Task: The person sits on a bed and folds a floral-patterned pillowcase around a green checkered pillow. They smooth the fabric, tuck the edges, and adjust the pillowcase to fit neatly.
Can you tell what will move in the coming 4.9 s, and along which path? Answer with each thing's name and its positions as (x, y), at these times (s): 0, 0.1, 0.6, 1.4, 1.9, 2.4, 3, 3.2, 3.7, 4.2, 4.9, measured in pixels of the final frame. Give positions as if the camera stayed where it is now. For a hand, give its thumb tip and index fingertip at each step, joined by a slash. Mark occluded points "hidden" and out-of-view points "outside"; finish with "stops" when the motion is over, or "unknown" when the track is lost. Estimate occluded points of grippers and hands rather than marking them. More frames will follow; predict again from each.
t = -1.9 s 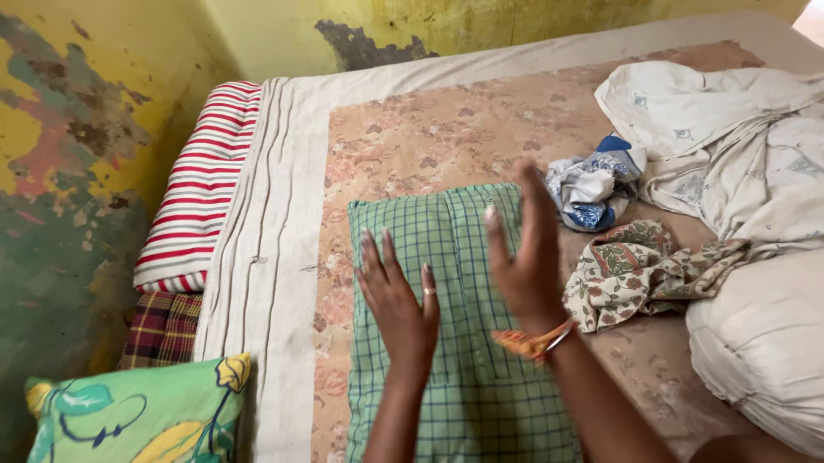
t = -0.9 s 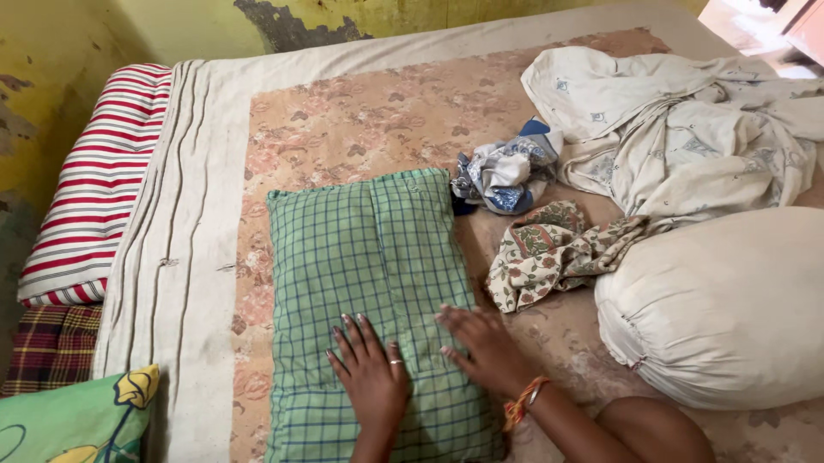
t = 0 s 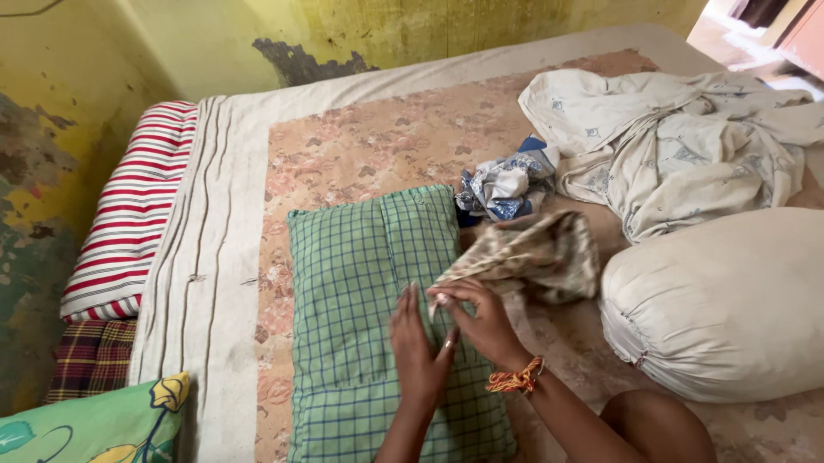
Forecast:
cream floral pillowcase: (534, 257) (495, 265) (454, 290) (274, 70) (330, 297) (363, 319) (376, 325) (373, 329) (375, 306) (368, 278) (370, 117)
left hand: (442, 328)/(414, 295) (440, 303)/(431, 279) (412, 246)/(411, 222) (85, 24)/outside (267, 252)/(247, 260) (303, 306)/(293, 305) (330, 323)/(312, 297) (275, 403)/(261, 372) (307, 362)/(305, 357) (286, 275)/(268, 271) (307, 167)/(289, 124)
right hand: (440, 300)/(431, 294) (428, 299)/(415, 290) (472, 247)/(456, 217) (467, 61)/(459, 59) (440, 237)/(438, 181) (411, 238)/(416, 243) (411, 335)/(403, 289) (431, 299)/(428, 291) (413, 311)/(395, 300) (452, 194)/(453, 200) (433, 107)/(440, 77)

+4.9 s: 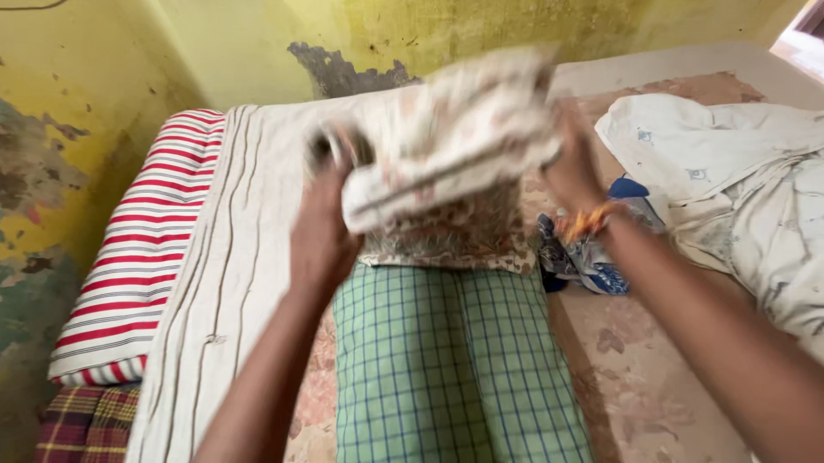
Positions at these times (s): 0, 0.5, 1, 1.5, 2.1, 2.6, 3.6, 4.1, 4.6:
green checkered pillow: (453, 360) (453, 360) (453, 360) (453, 360) (453, 360) (478, 389) (464, 393) (471, 398) (473, 408)
cream floral pillowcase: (444, 161) (424, 169) (396, 185) (402, 187) (412, 194) (405, 197) (396, 201) (399, 203) (406, 217)
left hand: (357, 223)/(337, 169) (349, 158)/(350, 154) (347, 254)/(331, 241) (327, 240)/(326, 235) (332, 248)/(334, 242) (325, 306)/(326, 279) (328, 300)/(313, 284) (348, 296)/(329, 278) (338, 311)/(325, 296)
right hand: (524, 149)/(540, 110) (507, 118)/(500, 119) (518, 213)/(515, 199) (521, 188)/(515, 187) (535, 220)/(535, 216) (541, 259)/(544, 252) (526, 254)/(541, 210) (503, 259)/(505, 229) (517, 272)/(521, 246)

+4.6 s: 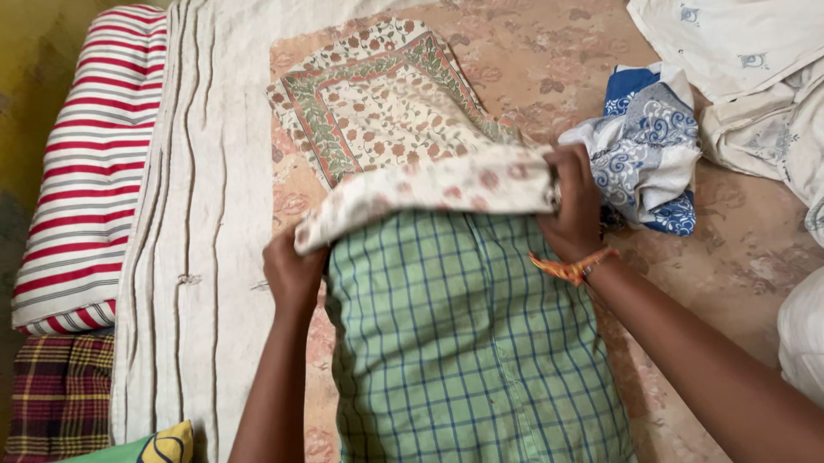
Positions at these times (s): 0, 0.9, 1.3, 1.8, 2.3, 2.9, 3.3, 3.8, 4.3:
green checkered pillow: (474, 337) (478, 369) (476, 355) (478, 366) (494, 376) (503, 400) (503, 382) (495, 384) (485, 358)
cream floral pillowcase: (402, 135) (412, 199) (408, 197) (417, 196) (442, 189) (445, 207) (444, 206) (447, 204) (442, 193)
left hand: (328, 249)/(311, 232) (333, 344)/(318, 305) (337, 367)/(328, 322) (345, 355)/(334, 313) (406, 268)/(406, 241) (414, 286)/(422, 263) (452, 335)/(442, 292) (411, 312)/(406, 280) (394, 283)/(384, 243)
right hand: (533, 196)/(541, 166) (549, 265)/(548, 227) (526, 213)/(537, 202) (561, 242)/(555, 237) (611, 307)/(609, 284) (551, 306)/(533, 275) (580, 240)/(571, 206) (564, 258)/(546, 250) (563, 294)/(570, 284)

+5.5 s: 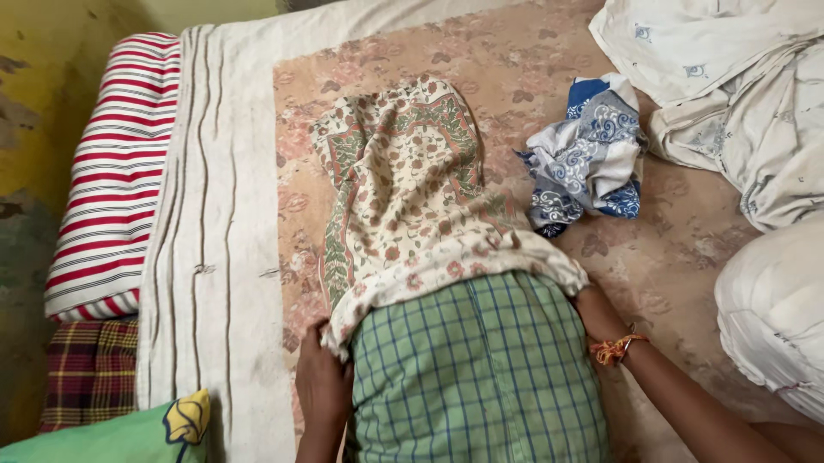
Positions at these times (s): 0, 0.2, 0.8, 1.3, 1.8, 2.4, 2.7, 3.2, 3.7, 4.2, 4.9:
green checkered pillow: (470, 358) (468, 366) (479, 391) (480, 387) (477, 378) (483, 362) (483, 368) (514, 380) (579, 380) (387, 378) (420, 380)
cream floral pillowcase: (418, 203) (412, 204) (423, 240) (432, 233) (433, 222) (433, 224) (431, 221) (490, 222) (510, 175) (367, 236) (371, 254)
blue and white patterned cloth: (588, 154) (588, 154) (588, 154) (588, 154) (588, 154) (588, 154) (588, 154) (599, 152) (651, 174) (619, 183) (619, 183)
left hand: (341, 356)/(328, 325) (340, 330)/(329, 290) (378, 376)/(366, 341) (429, 333)/(418, 299) (397, 321)/(388, 275) (400, 326)/(379, 307) (385, 328)/(369, 302) (539, 317)/(484, 264) (442, 261)/(444, 237) (280, 325)/(246, 309) (358, 322)/(340, 308)
right hand: (549, 285)/(551, 253) (517, 271)/(529, 220) (531, 297)/(527, 272) (533, 294)/(520, 254) (540, 272)/(553, 247) (548, 256)/(552, 241) (539, 273)/(535, 264) (600, 247)/(570, 239) (514, 245)/(501, 232) (388, 300)/(424, 260) (438, 298)/(460, 246)

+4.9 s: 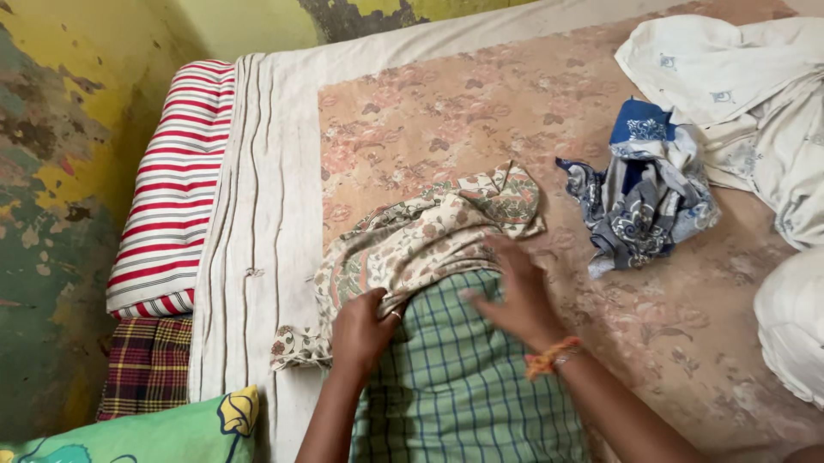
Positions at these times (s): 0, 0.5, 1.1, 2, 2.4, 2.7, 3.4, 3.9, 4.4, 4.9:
green checkered pillow: (457, 367) (464, 370) (482, 363) (498, 364) (503, 376) (514, 376) (504, 375) (496, 369) (499, 346) (493, 367)
cream floral pillowcase: (412, 251) (417, 264) (452, 259) (476, 244) (479, 260) (481, 251) (480, 251) (479, 248) (481, 243) (464, 263)
left hand: (400, 311)/(383, 299) (394, 342)/(385, 323) (377, 344)/(376, 318) (410, 306)/(404, 278) (436, 342)/(420, 310) (434, 319)/(440, 285) (462, 307)/(465, 292) (437, 288)/(438, 270) (396, 295)/(387, 257) (372, 364)/(363, 326)
right hand: (474, 291)/(494, 244) (488, 259)/(494, 239) (542, 276)/(534, 270) (545, 316)/(550, 287) (549, 322)/(540, 289) (566, 308)/(549, 272) (563, 301)/(546, 269) (553, 314)/(543, 269) (576, 292)/(584, 255) (575, 300)/(564, 262)

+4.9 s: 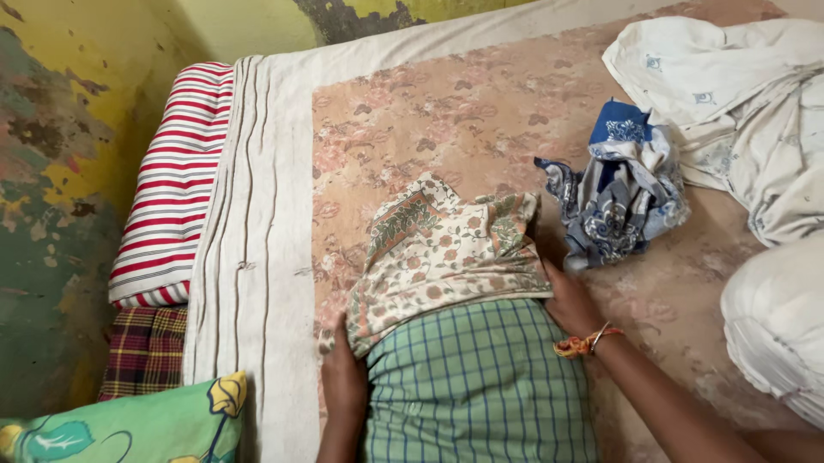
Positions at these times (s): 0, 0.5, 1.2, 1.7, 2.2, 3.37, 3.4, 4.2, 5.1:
green checkered pillow: (470, 360) (475, 390) (469, 401) (481, 398) (488, 419) (462, 455) (462, 455) (483, 386) (479, 395)
cream floral pillowcase: (444, 260) (460, 270) (401, 279) (443, 194) (438, 293) (416, 318) (416, 318) (425, 279) (409, 255)
left hand: (354, 355)/(346, 319) (371, 367)/(368, 332) (386, 320)/(385, 292) (417, 253)/(368, 211) (429, 334)/(388, 300) (418, 402)/(411, 354) (420, 400)/(412, 357) (402, 327)/(387, 304) (341, 314)/(309, 282)
right hand: (552, 297)/(543, 261) (567, 331)/(554, 288) (472, 341)/(503, 283) (455, 241)/(465, 235) (454, 369)/(456, 350) (447, 391)/(451, 357) (450, 399)/(452, 358) (492, 284)/(486, 270) (490, 428)/(477, 326)

